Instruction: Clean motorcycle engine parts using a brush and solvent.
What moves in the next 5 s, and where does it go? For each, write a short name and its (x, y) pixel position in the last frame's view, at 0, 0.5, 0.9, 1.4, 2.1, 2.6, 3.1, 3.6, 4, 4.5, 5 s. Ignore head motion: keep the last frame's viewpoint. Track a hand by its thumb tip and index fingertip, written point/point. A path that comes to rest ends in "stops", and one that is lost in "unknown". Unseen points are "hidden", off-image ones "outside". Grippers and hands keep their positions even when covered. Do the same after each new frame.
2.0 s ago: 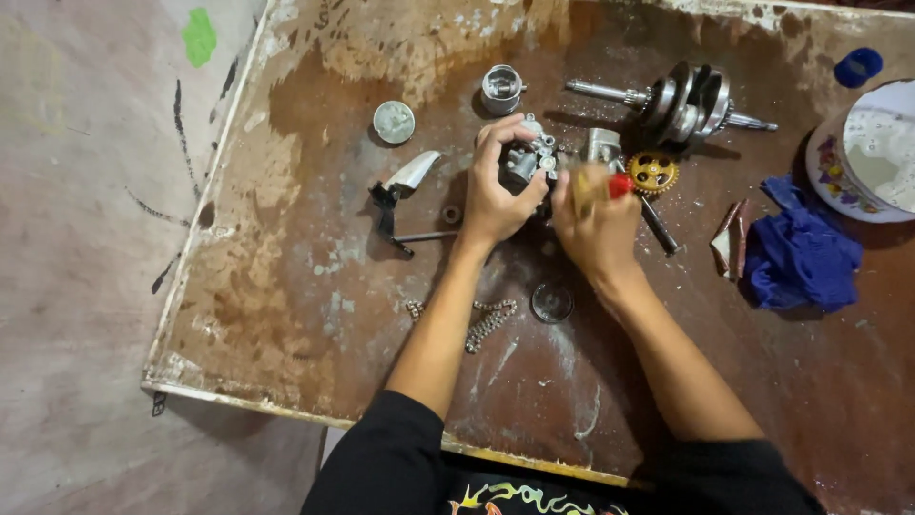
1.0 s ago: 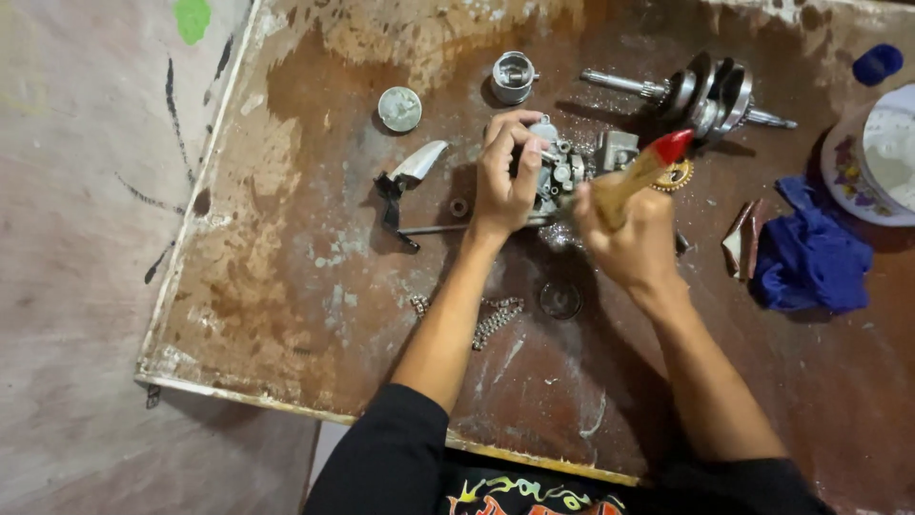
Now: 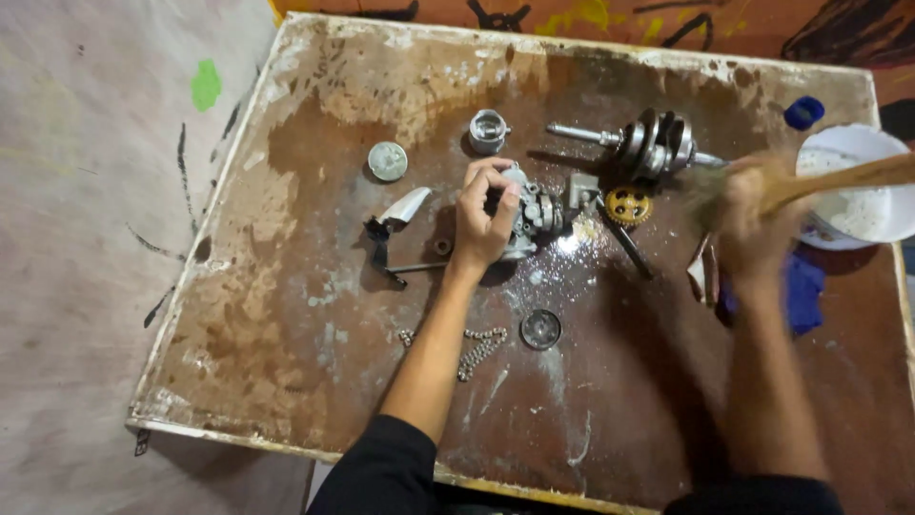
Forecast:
wooden paintbrush with red tip: (801, 187) (877, 174) (869, 176) (881, 183) (806, 153) (619, 150) (605, 183) (586, 189) (571, 162) (553, 165) (547, 160)
grey metal carburetor: (535, 212) (531, 214) (530, 216) (533, 212) (533, 210) (523, 210) (519, 212) (514, 211) (519, 214) (512, 212) (511, 213)
left hand: (515, 188)/(511, 192) (512, 187)/(506, 193) (512, 191)/(505, 197) (515, 191)/(508, 197) (515, 193)/(510, 194) (512, 192)/(508, 193) (514, 191)/(508, 192) (516, 194)/(507, 194) (521, 197)/(500, 190) (520, 214)/(481, 171) (518, 217)/(476, 151)
right hand: (738, 184)/(741, 181) (835, 183)/(859, 182) (850, 175)/(871, 169) (895, 176)/(884, 178) (764, 149)/(778, 128) (563, 152)/(566, 145) (560, 199)/(560, 193) (548, 194)/(554, 193) (530, 161)/(538, 159) (512, 163)/(525, 172) (509, 159)/(528, 166)

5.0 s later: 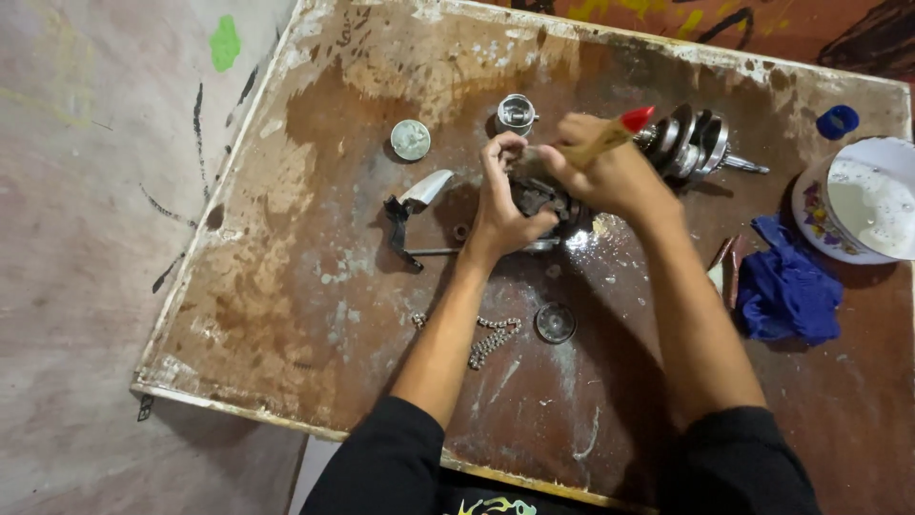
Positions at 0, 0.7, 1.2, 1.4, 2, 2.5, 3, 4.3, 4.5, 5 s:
wooden paintbrush with red tip: (589, 149) (578, 169) (580, 130) (653, 122) (725, 157) (710, 151) (690, 117) (627, 229) (659, 209) (615, 246)
left hand: (552, 207)/(515, 134) (551, 205)/(509, 130) (555, 208)/(519, 129) (555, 207)/(544, 148) (557, 205)/(551, 152) (551, 208)/(548, 154) (552, 205)/(538, 134) (557, 207)/(550, 180) (559, 210)/(556, 182) (556, 208)/(547, 166)
right hand: (549, 145)/(567, 154) (535, 154)/(541, 152) (548, 132)/(549, 142) (613, 136)/(614, 151) (675, 142)/(663, 157) (661, 143)/(657, 150) (628, 106)/(619, 115) (603, 196)/(603, 209) (616, 186)/(611, 197) (597, 208)/(597, 226)

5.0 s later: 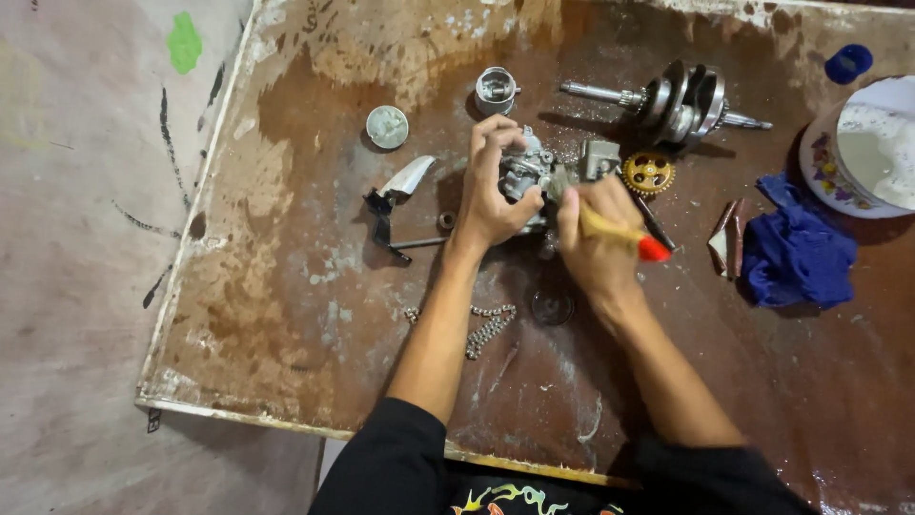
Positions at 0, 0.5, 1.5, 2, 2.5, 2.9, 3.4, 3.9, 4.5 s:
wooden paintbrush with red tip: (603, 225) (624, 222) (685, 214) (707, 90) (667, 125) (731, 129) (756, 97) (748, 106) (678, 108)
left hand: (537, 191)/(522, 145) (536, 192)/(531, 132) (538, 186)/(526, 131) (540, 177)/(526, 125) (547, 170)/(531, 118) (547, 158)/(528, 113) (544, 153)/(526, 111) (541, 154)/(522, 112) (539, 151)/(518, 111)
right hand: (581, 186)/(583, 204) (596, 188)/(595, 206) (641, 165)/(641, 177) (639, 89)/(639, 104) (611, 110)/(615, 117) (666, 100)/(666, 114) (685, 82)/(666, 95) (694, 91)/(677, 102) (637, 112)/(622, 128)

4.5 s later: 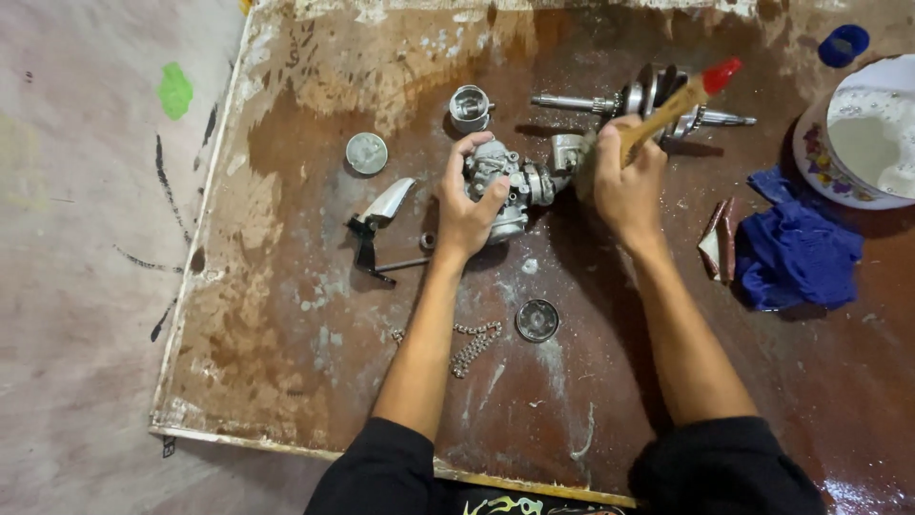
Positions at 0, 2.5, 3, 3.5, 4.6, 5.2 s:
wooden paintbrush with red tip: (652, 124) outside outside (881, 178) (635, 182) (637, 158)
grey metal carburetor: (513, 185) (536, 196) (524, 198) (531, 192) stops
left hand: (508, 180)/(488, 140) (529, 171)/(527, 164) (537, 178)/(529, 166) (540, 180)/(532, 163) (530, 176)/(529, 158) (529, 184)/(525, 167)
right hand: (611, 131)/(597, 148) outside outside (908, 171)/(882, 149) (589, 183)/(589, 182) (594, 170)/(603, 188)

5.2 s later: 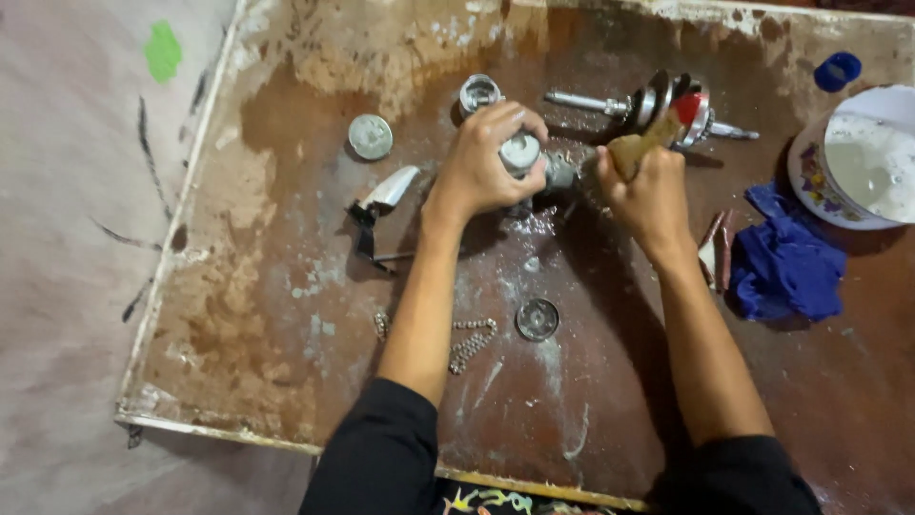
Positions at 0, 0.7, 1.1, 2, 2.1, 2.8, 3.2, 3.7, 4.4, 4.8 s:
wooden paintbrush with red tip: (643, 143) (637, 142) (634, 131) (647, 121) (617, 112) (620, 112) (617, 124) (636, 132) (643, 157) (657, 143)
grey metal carburetor: (536, 167) (533, 179) stops
left hand: (537, 160)/(535, 142) (531, 180)/(530, 165) (535, 204)/(533, 180) (537, 188)/(532, 164) (537, 188)/(532, 163) (536, 189)/(533, 165) (536, 189)/(533, 164) (535, 187)/(533, 163) (533, 187)/(531, 163) (530, 200)/(529, 172)
right hand: (600, 153)/(606, 171) (601, 153)/(600, 150) (591, 143)/(596, 154) (592, 131)/(589, 143) (585, 144)/(587, 156) (593, 141)/(588, 151) (588, 134)/(587, 153) (597, 132)/(594, 131) (601, 168)/(594, 154) (610, 152)/(608, 154)

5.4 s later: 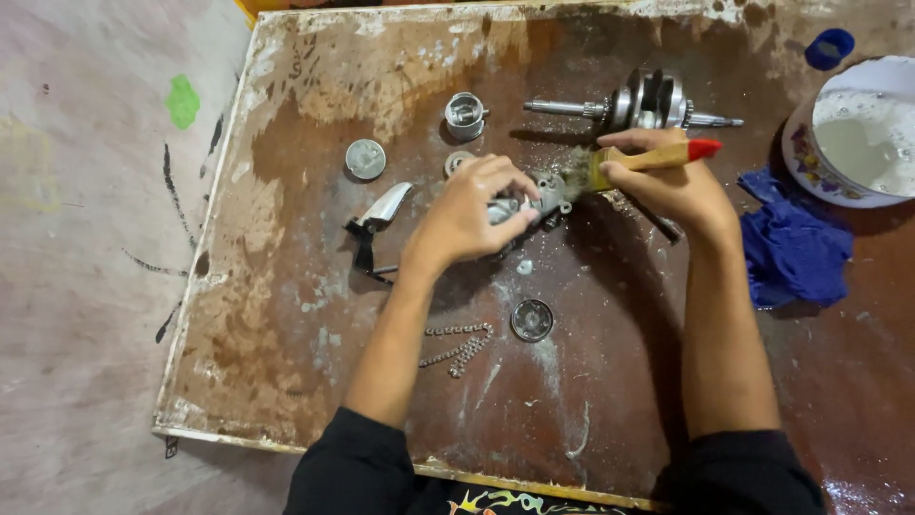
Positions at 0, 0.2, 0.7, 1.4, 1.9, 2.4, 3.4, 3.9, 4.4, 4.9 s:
wooden paintbrush with red tip: (638, 160) (644, 154) (641, 160) (658, 183) (657, 178) (670, 172) (608, 81) (649, 146) (665, 161) (694, 163)
grey metal carburetor: (523, 207) (529, 204) (523, 201) (509, 224) (509, 229) (514, 191) (505, 195) (515, 196) (516, 193) (510, 180)
left hand: (531, 219)/(528, 202) (528, 223)/(523, 160) (536, 213)/(482, 144) (520, 248)/(456, 188) (493, 241)/(460, 184) (492, 199)/(482, 151) (472, 190)/(490, 143) (475, 186)/(491, 144) (480, 189)/(485, 151) (486, 193)/(478, 145)
right hand: (608, 166)/(602, 141) (602, 154)/(597, 132) (600, 160)/(590, 137) (600, 191)/(584, 169) (585, 209)/(563, 204) (598, 189)/(572, 192) (565, 87)/(564, 105) (591, 133)/(584, 144) (599, 142)/(590, 151) (616, 142)/(608, 151)

